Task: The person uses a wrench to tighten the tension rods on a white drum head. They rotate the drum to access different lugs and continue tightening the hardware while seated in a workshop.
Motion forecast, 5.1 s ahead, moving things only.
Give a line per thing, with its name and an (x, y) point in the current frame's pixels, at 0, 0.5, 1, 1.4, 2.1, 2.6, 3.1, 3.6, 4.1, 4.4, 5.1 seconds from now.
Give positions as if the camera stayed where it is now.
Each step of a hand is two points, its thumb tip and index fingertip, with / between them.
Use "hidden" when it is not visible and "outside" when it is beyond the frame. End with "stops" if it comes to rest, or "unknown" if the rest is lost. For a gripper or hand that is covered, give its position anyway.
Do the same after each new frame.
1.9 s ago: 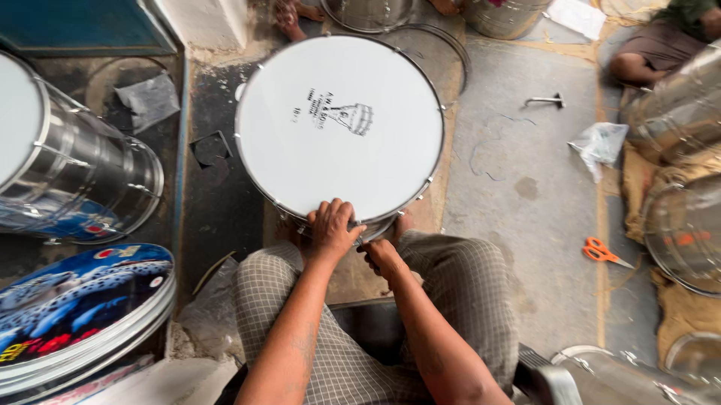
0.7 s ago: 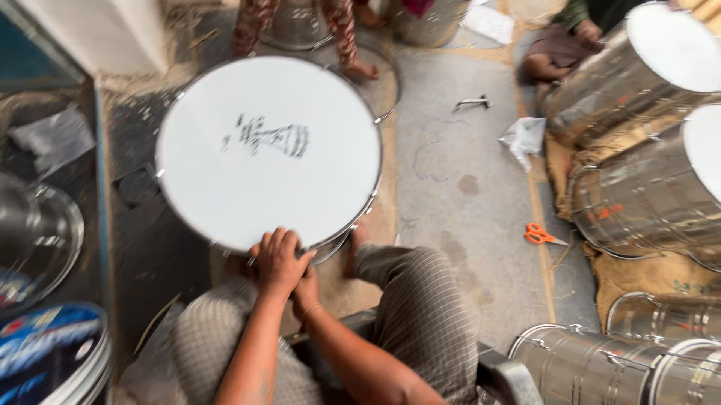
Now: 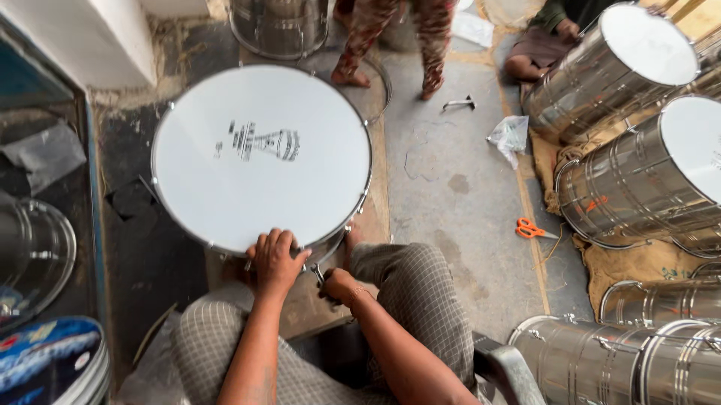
steel drum with white printed head: (261, 161) (264, 160) (270, 164) (280, 165) (271, 161) (253, 155) (253, 160) (257, 162) stops
small steel wrench: (320, 277) (320, 273) (319, 268) (319, 265) hidden hidden (311, 264) (297, 284) (306, 273) (313, 264) (304, 275)
right hand: (318, 287)/(320, 286) (282, 272)/(284, 265) (318, 266)/(319, 264) (310, 269)/(310, 264) (302, 294)/(298, 289) (279, 277)/(279, 271) (313, 272)/(315, 276) (293, 290)/(293, 288) (302, 271)/(299, 273) (316, 277)/(320, 281) (301, 272)/(297, 272)

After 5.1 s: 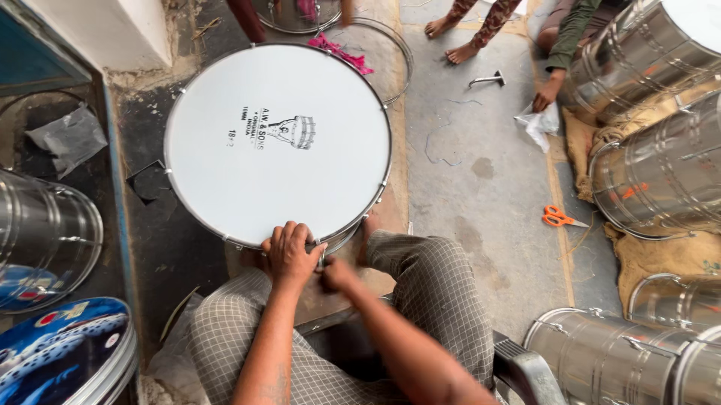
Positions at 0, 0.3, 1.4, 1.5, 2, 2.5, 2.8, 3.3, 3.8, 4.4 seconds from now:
steel drum with white printed head: (277, 149) (272, 151) (279, 160) (277, 162) (293, 149) (271, 157) (261, 149) (248, 147) (260, 143) (291, 157)
small steel wrench: (322, 264) (331, 258) (336, 223) (337, 222) (341, 217) (356, 197) (342, 254) (317, 276) (300, 266) (319, 248)
left hand: (324, 244)/(307, 238) (319, 245)/(304, 239) (374, 239)/(366, 242) (377, 248)/(369, 249) (374, 263)/(367, 259) (318, 284)/(309, 278) (305, 253)/(289, 234) (307, 241)/(290, 233) (311, 245)/(295, 238) (294, 255)/(279, 251)
right hand: (319, 261)/(315, 261) (347, 261)/(348, 260) (351, 234)/(346, 232) (350, 234)/(345, 232) (352, 227)/(348, 226) (355, 210)/(354, 208) (338, 255)/(338, 252) (313, 282)/(314, 279) (293, 271)/(290, 271) (312, 257)/(315, 267)

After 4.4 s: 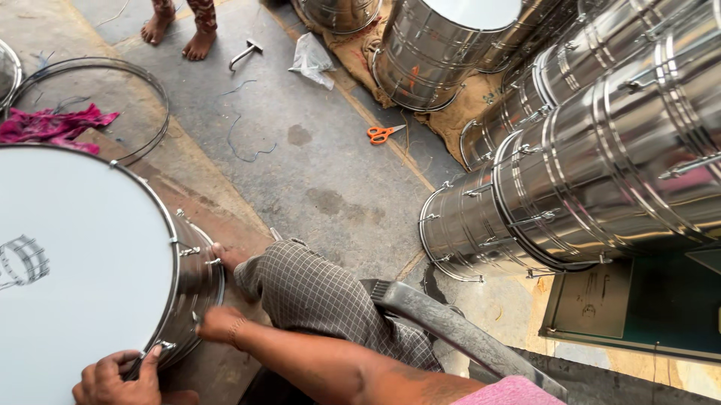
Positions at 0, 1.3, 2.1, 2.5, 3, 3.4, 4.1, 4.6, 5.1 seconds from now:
steel drum with white printed head: (70, 276) (18, 297) (10, 295) (11, 298) (12, 299) (14, 296) (31, 298) (32, 306) (21, 303)
small steel wrench: (196, 321) (198, 375) (184, 368) (197, 359) (212, 350) (182, 371) (185, 351) (212, 340) (211, 347)
left hand: (159, 356)/(139, 366) (163, 356)/(136, 360) (163, 353)/(137, 360) (162, 353)/(138, 358) (162, 350)/(138, 354) (163, 353)/(139, 360) (165, 361)/(141, 367) (173, 357)/(150, 361) (173, 345)/(150, 349)
right hand: (194, 335)/(206, 339) (198, 384)/(197, 379) (168, 378)/(170, 372) (197, 354)/(198, 359) (213, 360)/(217, 360) (175, 384)/(175, 376) (201, 349)/(207, 345) (232, 336)/(232, 323) (216, 362)/(212, 352)

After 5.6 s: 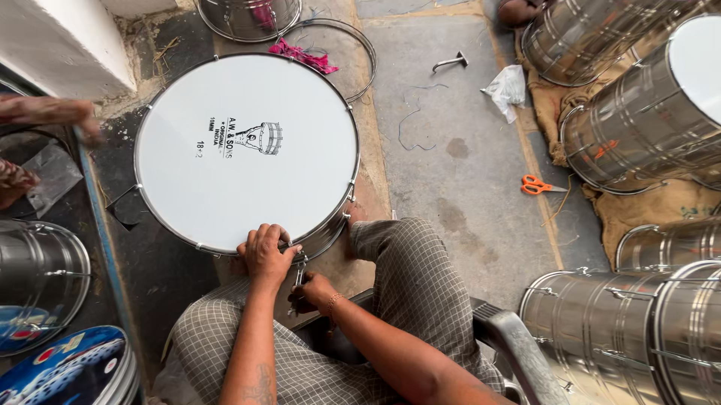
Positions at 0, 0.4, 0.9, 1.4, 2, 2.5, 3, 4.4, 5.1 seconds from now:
small steel wrench: (299, 279) (294, 269) (318, 248) (288, 267) (295, 267) (290, 253) (296, 272) hidden (299, 256)
left hand: (299, 249)/(284, 242) (299, 250)/(285, 244) (297, 245)/(283, 238) (298, 249)/(284, 241) (282, 263)/(266, 256) (292, 254)/(277, 246) (295, 245)/(280, 237) stops
right hand: (293, 286)/(295, 282) (284, 272)/(287, 264) (320, 255)/(322, 258) (282, 275)/(283, 266) (293, 272)/(295, 275) (307, 266)/(308, 258) (293, 280)/(290, 283) (283, 270)/(276, 272) (316, 262)/(314, 260)

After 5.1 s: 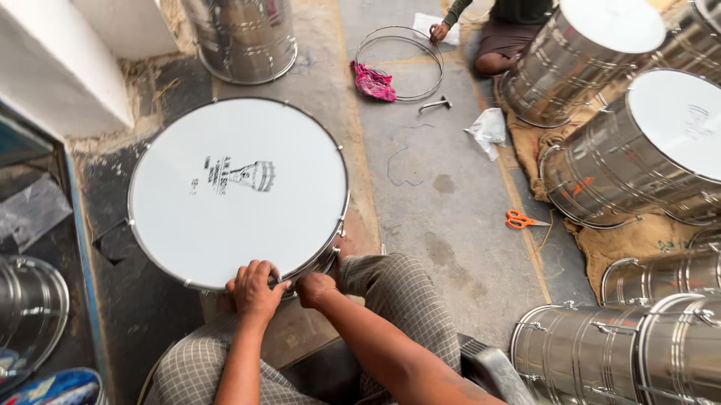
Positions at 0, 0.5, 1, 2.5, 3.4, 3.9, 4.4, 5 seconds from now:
small steel wrench: (292, 294) (296, 310) hidden (285, 302) (284, 304) (291, 290) (345, 211) (362, 189)
left hand: (289, 284)/(274, 277) (287, 287)/(273, 280) (290, 288)/(275, 280) (290, 285)/(275, 278) (288, 287)/(276, 281) (288, 284)/(275, 276) (226, 276)/(193, 286) (230, 274)/(214, 280)
right hand: (309, 301)/(308, 297) (294, 318)/(293, 323) (274, 297)/(268, 298) (274, 312)/(276, 305) (280, 308)/(278, 305) (296, 313)/(299, 303) (330, 224)/(335, 223) (347, 198)/(350, 200)

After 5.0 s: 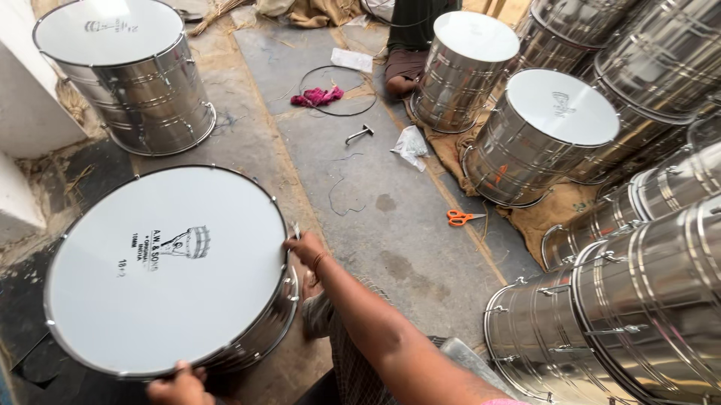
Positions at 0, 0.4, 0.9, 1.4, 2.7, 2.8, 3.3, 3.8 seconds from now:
steel drum with white printed head: (168, 272) (157, 263) (156, 271) stops
small steel wrench: (297, 233) (286, 305) (263, 339) (254, 354) stops
left hand: (176, 359)/(159, 371) (179, 336)/(150, 336) (239, 332)/(231, 333) (234, 350)/(225, 347) (227, 355)/(220, 353) (228, 354)/(221, 352) (231, 353)/(223, 351) (236, 344)/(226, 341)
right hand: (284, 245)/(288, 246) (270, 310)/(278, 318) (253, 335)/(252, 341) (245, 341)/(245, 350) (242, 347)/(241, 351) (242, 348)/(240, 351) (245, 346)/(244, 351) (244, 341)/(244, 350)

